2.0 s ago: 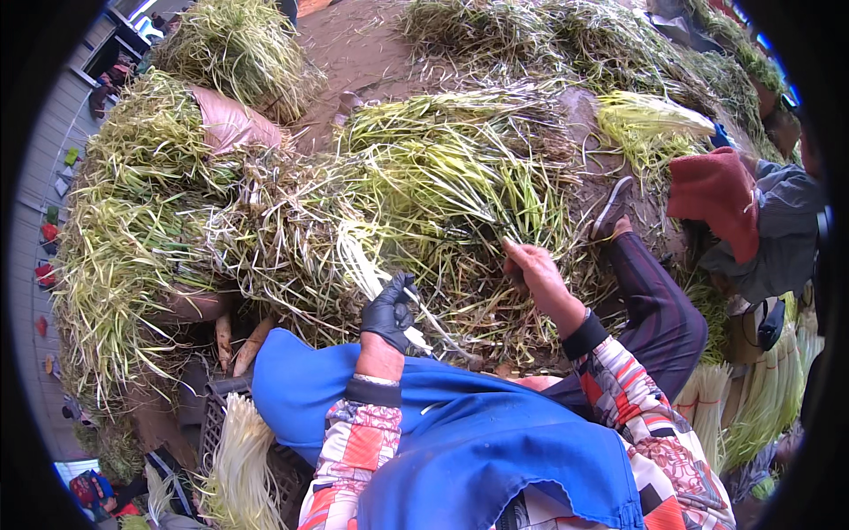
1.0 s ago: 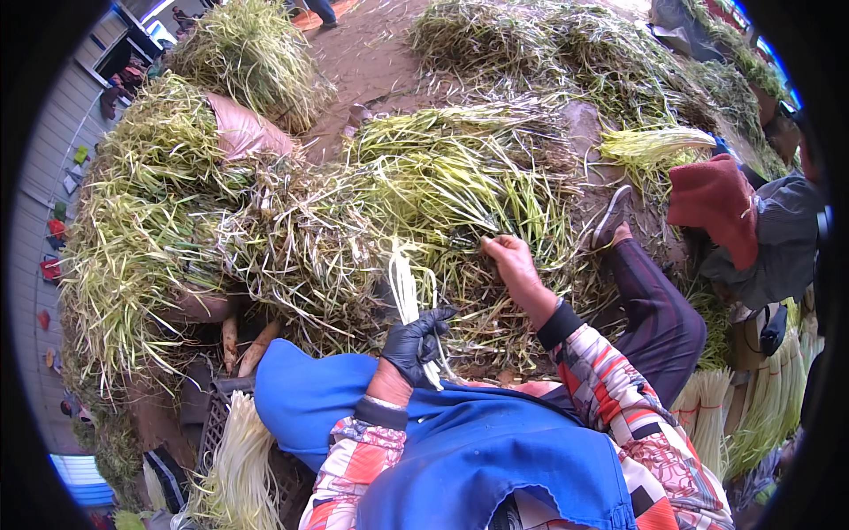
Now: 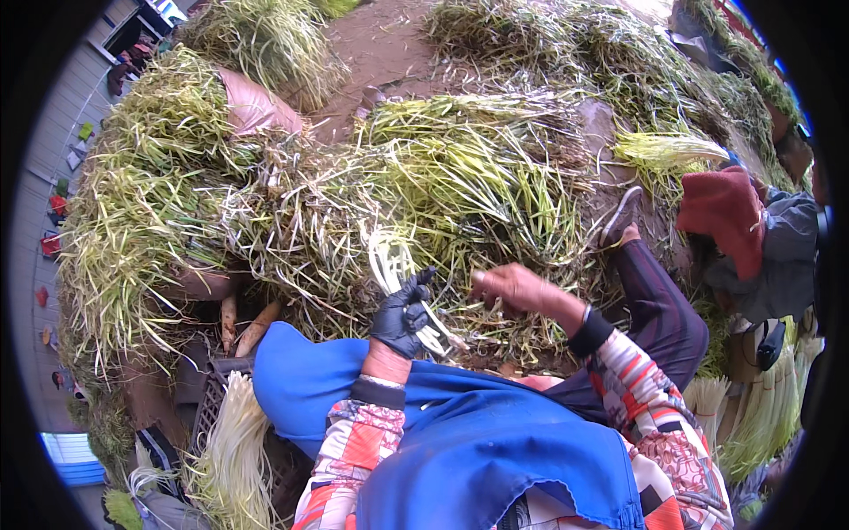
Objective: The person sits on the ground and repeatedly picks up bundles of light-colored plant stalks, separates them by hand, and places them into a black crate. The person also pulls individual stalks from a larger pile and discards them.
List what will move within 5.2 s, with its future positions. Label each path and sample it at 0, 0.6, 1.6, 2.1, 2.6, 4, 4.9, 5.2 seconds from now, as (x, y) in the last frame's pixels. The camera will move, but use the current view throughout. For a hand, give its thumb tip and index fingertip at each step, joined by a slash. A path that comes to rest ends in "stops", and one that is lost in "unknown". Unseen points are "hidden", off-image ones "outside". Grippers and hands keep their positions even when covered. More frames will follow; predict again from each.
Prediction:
bunch of pale peeled stalks: (394, 276) (366, 267) (464, 308) (387, 279) (455, 310) (390, 286) (397, 270) (399, 272)
single pale green stalk: hidden hidden hidden hidden hidden hidden (488, 224) (446, 275)
left hand: (413, 281)/(431, 271) (382, 273)/(394, 266) (477, 334)/(497, 334) (410, 294)/(427, 286) (473, 342)/(486, 341) (406, 295)/(430, 295) (430, 279)/(436, 267) (434, 278)/(437, 273)
right hand: (479, 273)/(482, 294) (516, 346)/(509, 352) (587, 267)/(587, 267) (551, 268)/(554, 260) (536, 267)/(535, 264) (504, 247)/(504, 247) (486, 243)/(495, 249) (446, 298)/(451, 309)

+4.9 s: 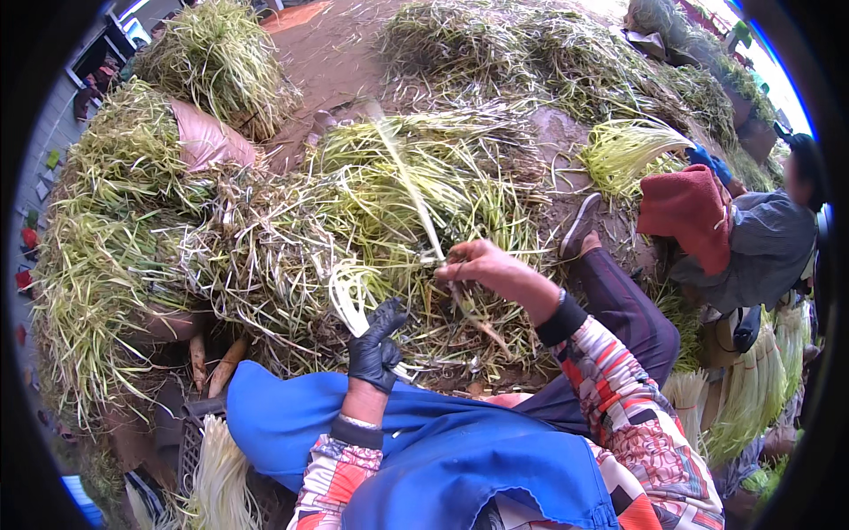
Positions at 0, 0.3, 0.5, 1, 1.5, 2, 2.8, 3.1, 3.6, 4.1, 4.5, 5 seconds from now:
bunch of pale peeled stalks: (353, 307) (355, 308) (341, 310) (326, 311) (311, 312) (326, 311) (323, 302) (376, 315) (361, 309) (388, 309) (373, 307) (405, 303)
single pale green stalk: (439, 254) (401, 308) (386, 315) (389, 336) (388, 303) (410, 317) (393, 334) (408, 348) hidden hidden hidden hidden
single pale green stalk: hidden hidden hidden hidden hidden hidden hidden hidden (465, 286) (432, 314) (413, 301) (445, 300)
left hand: (386, 314)/(391, 300) (391, 312)/(393, 305) (380, 313)/(384, 306) (361, 310)/(361, 305) (330, 305)/(334, 304) (350, 310)/(358, 310) (345, 302)/(350, 300) (402, 328)/(412, 332) (392, 323)/(401, 321) (425, 328)/(428, 330) (406, 317)/(415, 314) (437, 328)/(437, 326)
right hand: (438, 275)/(448, 279) (403, 333)/(410, 342) (414, 336)/(417, 352) (474, 372)/(485, 381) (609, 307)/(613, 279) (432, 329)/(427, 333) (449, 370)/(455, 373) (416, 368)/(428, 369) (454, 287)/(464, 293) (432, 323)/(439, 320) (528, 378)/(528, 377) (448, 292)/(449, 297)

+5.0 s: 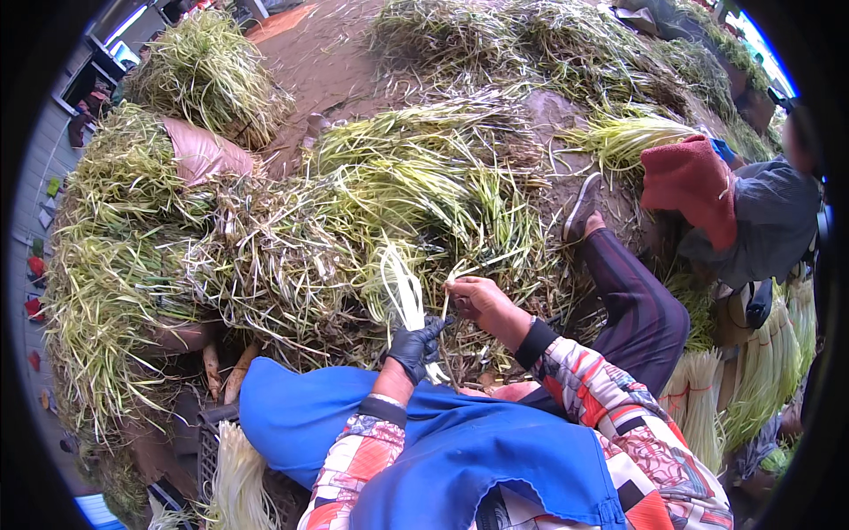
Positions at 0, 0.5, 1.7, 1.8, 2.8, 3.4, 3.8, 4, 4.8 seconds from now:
bunch of pale peeled stalks: (407, 298) (404, 294) (407, 306) (416, 307) (379, 311) (308, 306) (348, 314) (373, 307) (338, 323)
single pale green stalk: (447, 291) (443, 302) (445, 274) (440, 277) (406, 270) hidden hidden hidden hidden
single pale green stalk: hidden hidden hidden hidden hidden hidden (586, 245) (463, 285) (492, 253)
left hand: (441, 320)/(441, 319) (440, 310)/(442, 314) (435, 327)/(438, 315) (442, 340)/(444, 316) (402, 322)/(421, 321) (335, 330)/(348, 308) (381, 322)/(397, 306) (418, 322)/(419, 307) (382, 336)/(370, 334)
right hand: (449, 283)/(451, 289) (447, 302)/(450, 307) (445, 254)/(441, 257) (439, 258)/(433, 261) (575, 296)/(575, 281) (478, 278)/(480, 275) (550, 201)/(536, 203) (462, 296)/(467, 301) (577, 167)/(570, 163)

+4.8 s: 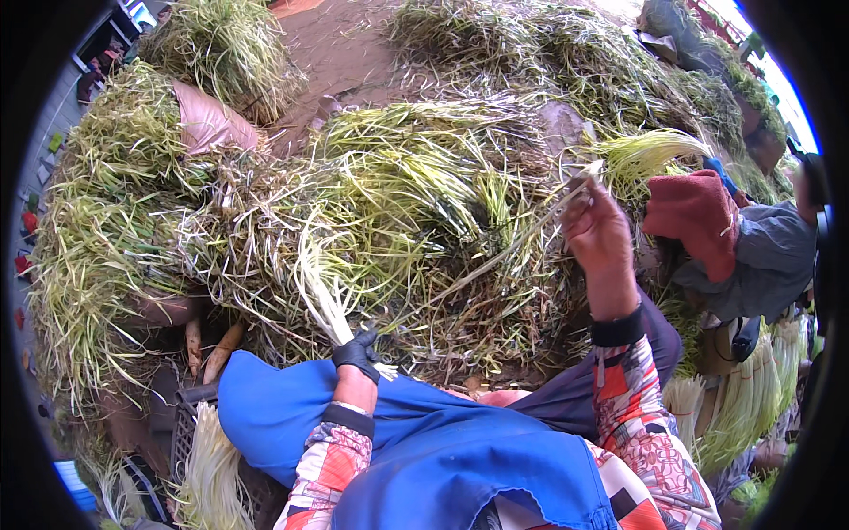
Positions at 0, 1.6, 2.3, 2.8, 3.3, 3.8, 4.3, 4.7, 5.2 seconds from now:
bunch of pale peeled stalks: (329, 311) (370, 294) (345, 291) (396, 298) (344, 302) (363, 301) (365, 290) (395, 301) (394, 301)
single pale green stalk: (497, 258) (415, 316) (412, 321) hidden hidden hidden hidden hidden hidden
single pale green stalk: hidden hidden hidden hidden hidden (509, 239) (478, 264) (433, 312) (429, 300)
left hand: (373, 329)/(361, 326) (398, 303)/(413, 295) (375, 292)/(380, 289) (422, 321)/(426, 321) (378, 314)/(394, 309) (394, 316)/(417, 311) (404, 308)/(417, 302) (430, 326)/(437, 327) (424, 326)/(431, 327)
right hand: (594, 184)/(588, 179) (420, 325)/(430, 334) (568, 342)/(573, 299) (408, 364)/(421, 359) (512, 339)/(514, 325) (513, 260)/(510, 257) (483, 289)/(480, 283) (448, 374)/(444, 365) (441, 310)/(439, 316)

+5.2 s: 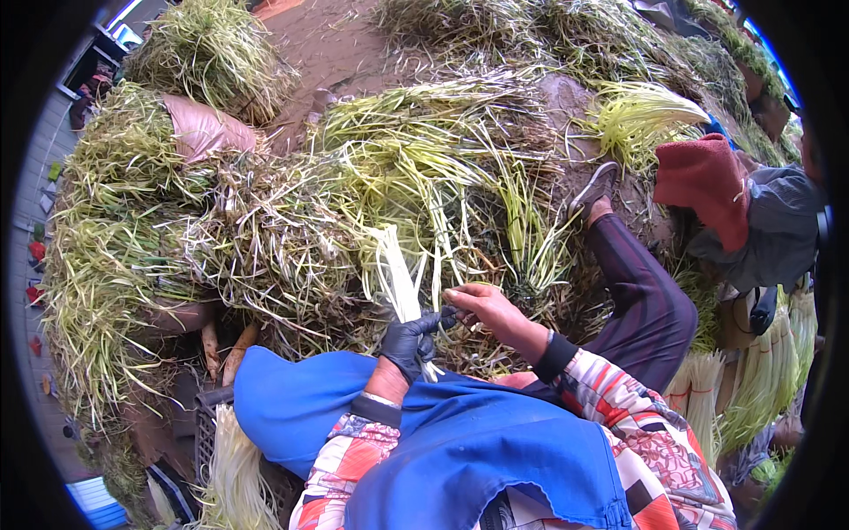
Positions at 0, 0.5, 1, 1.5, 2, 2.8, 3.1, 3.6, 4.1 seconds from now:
bunch of pale peeled stalks: (402, 289) (378, 289) (355, 282) (358, 285) (335, 282) (365, 275) (350, 279) (352, 278) (336, 286)
single pale green stalk: (438, 285) (456, 284) (440, 311) (443, 295) (437, 296) (441, 337) (435, 335) (443, 322) (457, 279)
left hand: (433, 312)/(441, 312) (415, 301)/(422, 296) (389, 291)/(398, 284) (390, 291)/(401, 285) (361, 286)/(372, 277) (395, 291)/(408, 282) (380, 286)/(391, 281) (380, 285)/(391, 277) (367, 289)/(373, 289)
right hand: (451, 294)/(449, 300) (491, 270)/(489, 273) (507, 268)/(506, 239) (494, 293)/(498, 292) (546, 252)/(546, 247) (418, 315)/(412, 329) (458, 319)/(465, 329) (533, 283)/(524, 236) (457, 270)/(451, 278)

